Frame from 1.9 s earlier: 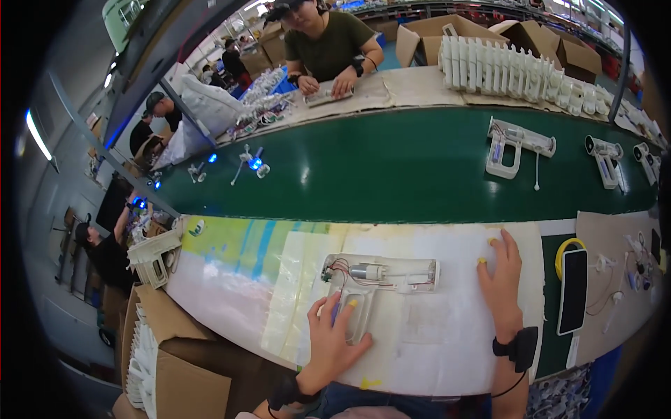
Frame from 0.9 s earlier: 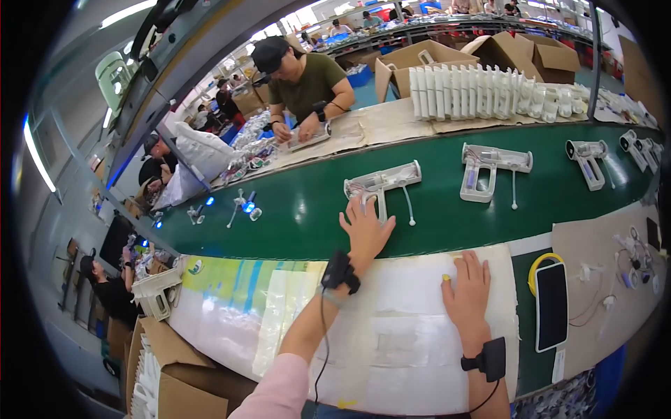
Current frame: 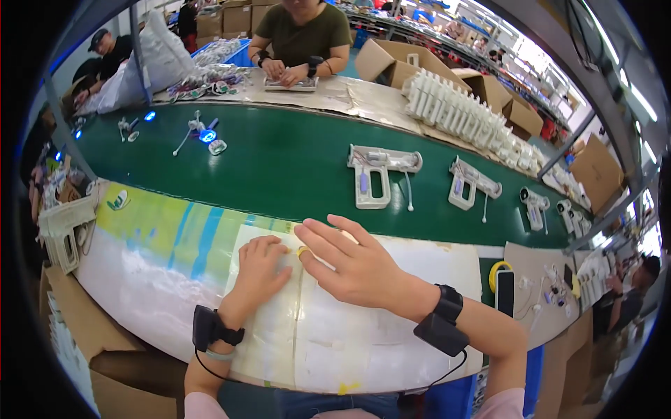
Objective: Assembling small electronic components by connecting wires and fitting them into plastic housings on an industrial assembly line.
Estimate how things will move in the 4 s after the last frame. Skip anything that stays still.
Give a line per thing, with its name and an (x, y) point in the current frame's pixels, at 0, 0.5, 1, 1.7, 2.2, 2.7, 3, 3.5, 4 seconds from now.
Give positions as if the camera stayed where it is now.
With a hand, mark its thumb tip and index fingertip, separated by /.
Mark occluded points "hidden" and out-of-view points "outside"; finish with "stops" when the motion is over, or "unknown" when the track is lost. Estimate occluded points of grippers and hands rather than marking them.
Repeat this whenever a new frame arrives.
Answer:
white toy gun half shell: (65, 230) (65, 230) (65, 230) (65, 230) (65, 230) (65, 230) (65, 230) (73, 219) (95, 188)
left hand: (287, 271)/(284, 251) (292, 274)/(287, 253) (299, 273)/(296, 252) (289, 271)/(288, 252) (57, 171)/(49, 155) (69, 147)/(64, 127) (75, 197)/(66, 182) (63, 226)/(60, 216) (70, 192)/(71, 188)
right hand: (321, 266)/(313, 259) (281, 211)/(261, 201) (341, 249)/(336, 230) (334, 264)/(331, 246) (326, 282)/(313, 246) (401, 85)/(404, 64) (346, 209)/(346, 174) (300, 277)/(299, 249) (288, 271)/(287, 245)

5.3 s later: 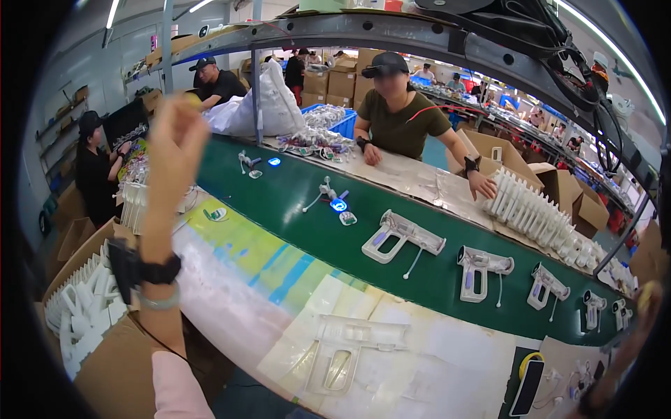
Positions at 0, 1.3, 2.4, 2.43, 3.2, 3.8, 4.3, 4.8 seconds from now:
white toy gun half shell: (351, 346) (351, 346) (351, 346) (351, 346) (411, 367) (405, 373) stops
wired display, motor and battery assembly: (335, 202) (343, 207) (371, 246) (374, 251) (460, 285) (483, 274) (460, 317) (395, 347)
left hand: (197, 119)/(194, 114) (347, 220)/(337, 212) (377, 244)/(368, 231) (377, 251)/(369, 235) (407, 388)/(408, 360) (477, 241)/(479, 231) (419, 361)/(416, 357) (375, 369)/(388, 338)
right hand: (625, 317)/(636, 302) (445, 348)/(455, 330) (404, 252)/(390, 260) (401, 252)/(388, 261) (487, 257)/(471, 262) (521, 252)/(504, 253) (482, 293)/(473, 303) (399, 347)/(410, 348)

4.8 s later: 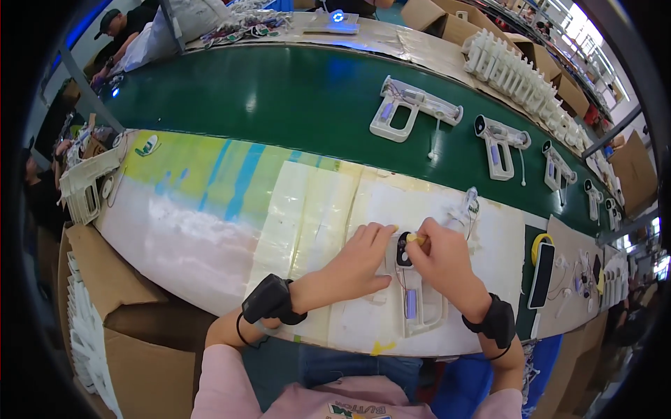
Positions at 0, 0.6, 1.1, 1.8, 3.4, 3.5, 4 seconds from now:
white toy gun half shell: (421, 288) (425, 276) (438, 285) (434, 293) (415, 274) (417, 272) (427, 270)
wired display, motor and battery assembly: (411, 249) (430, 247) (426, 254) (408, 267) (420, 255) stops
left hand: (387, 276)/(393, 231) (404, 298)/(409, 282) (413, 315)/(426, 294) (403, 339)/(424, 324) (403, 312)/(414, 300) (393, 291)/(404, 279) (397, 290)/(403, 271)
right hand: (411, 242)/(424, 241) (438, 231)/(445, 238) (430, 242)/(439, 245) (408, 272)/(417, 265) (441, 312)/(446, 289) (429, 333)/(431, 302) (428, 329)/(424, 297)

